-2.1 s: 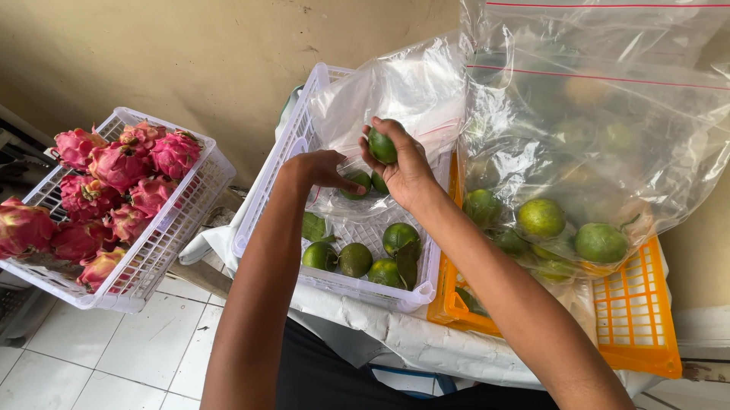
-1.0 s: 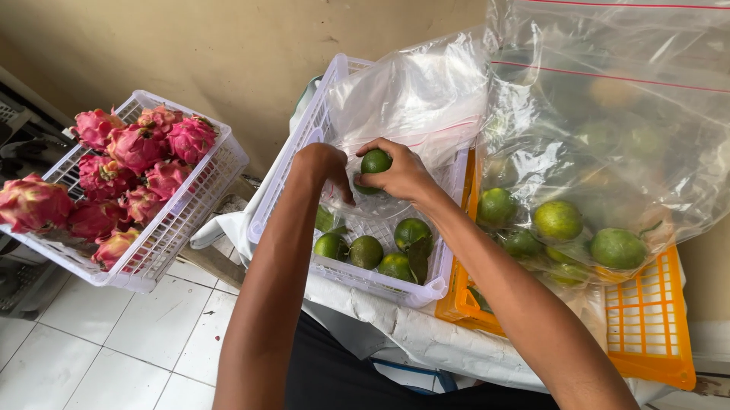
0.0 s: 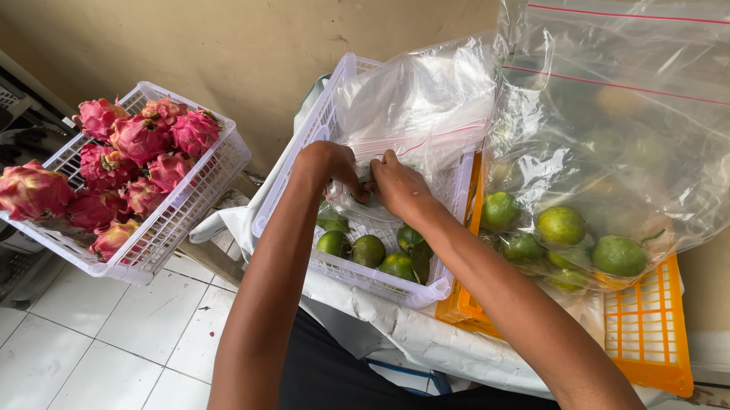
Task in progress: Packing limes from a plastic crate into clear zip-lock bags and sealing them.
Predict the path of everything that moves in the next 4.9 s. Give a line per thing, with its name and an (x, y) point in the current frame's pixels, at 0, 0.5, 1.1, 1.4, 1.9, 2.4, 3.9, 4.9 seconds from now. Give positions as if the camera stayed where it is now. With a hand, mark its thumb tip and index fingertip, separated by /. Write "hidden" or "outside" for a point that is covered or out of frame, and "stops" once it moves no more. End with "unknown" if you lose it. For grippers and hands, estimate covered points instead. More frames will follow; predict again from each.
green lime: (365, 187) (367, 189) (378, 176) stops
clear zip-lock bag: (374, 191) (378, 188) (382, 177) (382, 178) (383, 177) (382, 177) (391, 124) (381, 114)
left hand: (364, 208)/(347, 179) (367, 186)/(348, 173) (355, 189)/(342, 170) (365, 201)/(346, 173) (359, 191)/(347, 168) (363, 193)/(349, 160) (332, 62)/(344, 55) (240, 15)/(259, 27)
right hand: (375, 191)/(376, 181) (378, 198)/(379, 188) (335, 220)/(328, 217) (348, 266)/(318, 243) (331, 217)/(328, 206) (426, 221)/(404, 139) (474, 66)/(486, 61) (505, 44)/(503, 50)

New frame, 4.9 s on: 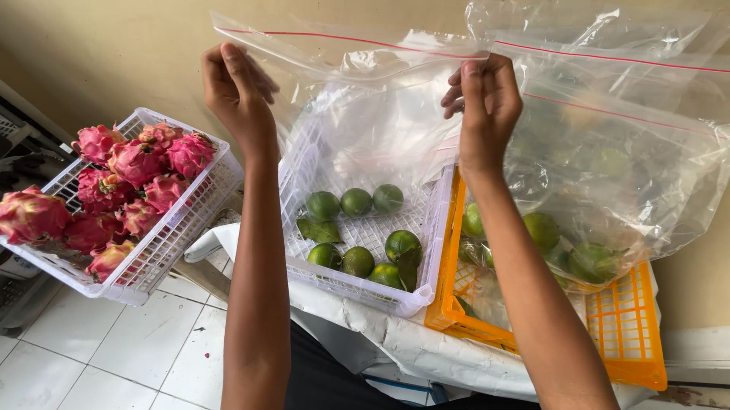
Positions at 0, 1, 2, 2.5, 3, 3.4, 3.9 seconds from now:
clear zip-lock bag: (359, 131) (363, 152) (373, 181) (389, 180) stops
left hand: (230, 49)/(248, 58) (236, 70)/(243, 83) (349, 224)/(353, 220) (361, 226)/(366, 223) (355, 221)/(358, 220) (354, 221)/(353, 218) (357, 224)/(361, 222)
right hand: (464, 68)/(463, 73) (504, 87)/(508, 93) (357, 224)/(352, 207) (371, 225)/(369, 220) (370, 215)/(369, 211) (370, 214)/(370, 212) (366, 222)/(367, 216)

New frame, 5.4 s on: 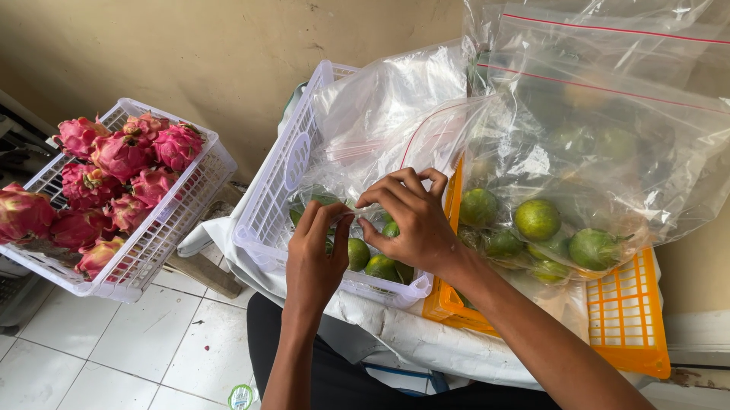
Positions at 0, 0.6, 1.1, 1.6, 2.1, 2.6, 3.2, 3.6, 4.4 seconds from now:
clear zip-lock bag: (379, 173) (379, 173) (379, 173) (379, 169) (379, 170) (381, 172) (376, 175) (375, 176) (369, 185)
left hand: (351, 217)/(352, 215) (335, 209)/(336, 207) (351, 215)/(352, 213) (349, 217)/(350, 202) (344, 214)/(347, 210) (352, 216)/(353, 211) (341, 210)/(343, 208) (346, 210)/(340, 202) (342, 211)/(347, 211)
right hand: (359, 216)/(359, 209) (364, 203)/(364, 200) (364, 207)/(362, 204) (369, 201)/(366, 206) (366, 206)/(362, 201) (364, 209)/(362, 202) (373, 201)/(371, 196) (376, 198)/(373, 196) (369, 204)/(367, 199)

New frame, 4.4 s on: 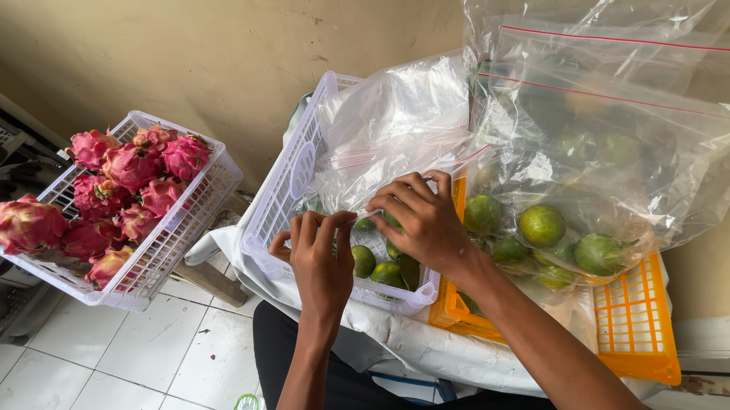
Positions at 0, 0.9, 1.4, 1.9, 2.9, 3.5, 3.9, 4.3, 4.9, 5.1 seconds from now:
left hand: (345, 217)/(350, 217) (358, 223)/(357, 217) (348, 217)/(348, 218) (355, 218)/(350, 211) (361, 220)/(359, 214) (350, 220)/(352, 219) (354, 221)/(353, 219) (358, 219)/(357, 217) (348, 216)/(347, 215) (342, 216)/(343, 215)
right hand: (371, 210)/(370, 206) (373, 213)/(369, 213) (374, 214)/(372, 213) (378, 209)/(377, 209) (371, 215)/(369, 213) (374, 214)/(375, 214) (376, 213)/(375, 215) (372, 216)/(372, 218) (380, 207)/(382, 204) (385, 203)/(386, 201)

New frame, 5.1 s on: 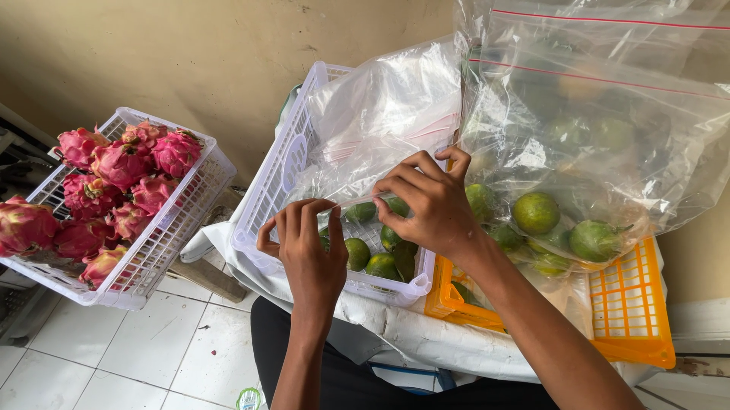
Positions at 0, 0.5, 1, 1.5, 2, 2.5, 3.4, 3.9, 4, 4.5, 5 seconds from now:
left hand: (333, 210)/(334, 209) (352, 209)/(348, 204) (346, 210)/(345, 209) (352, 212)/(350, 210) (333, 208)/(332, 209) (350, 211)/(343, 202) (354, 214)/(350, 215) (339, 209)/(337, 210) (336, 208)/(335, 209) (334, 210)/(332, 211) (344, 211)/(338, 206)
right hand: (376, 196)/(376, 194) (370, 201)/(371, 204) (362, 210)/(362, 207) (362, 210)/(362, 210) (370, 205)/(371, 200) (368, 203)/(370, 202) (362, 215)/(362, 212) (365, 208)/(365, 202) (366, 209)/(367, 203) (369, 202)/(367, 195) (369, 202)/(365, 199)

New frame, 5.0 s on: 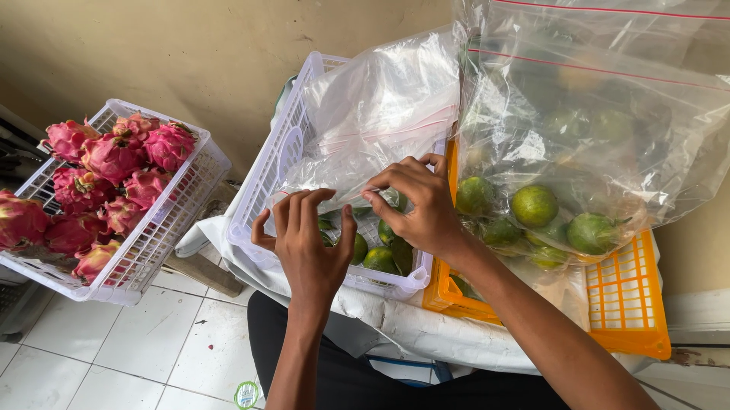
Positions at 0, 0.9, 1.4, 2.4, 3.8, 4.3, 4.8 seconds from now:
left hand: (341, 205)/(335, 199) (341, 206)/(342, 207) (348, 207)/(350, 207) (348, 211)/(349, 207) (359, 170)/(352, 178) (359, 173)/(346, 181) (367, 173)/(361, 179)
right hand: (366, 195)/(363, 192) (359, 201)/(358, 204) (358, 199)/(363, 206) (357, 207)/(357, 202) (376, 172)/(375, 168) (378, 165)/(378, 162) (387, 166)/(388, 175)

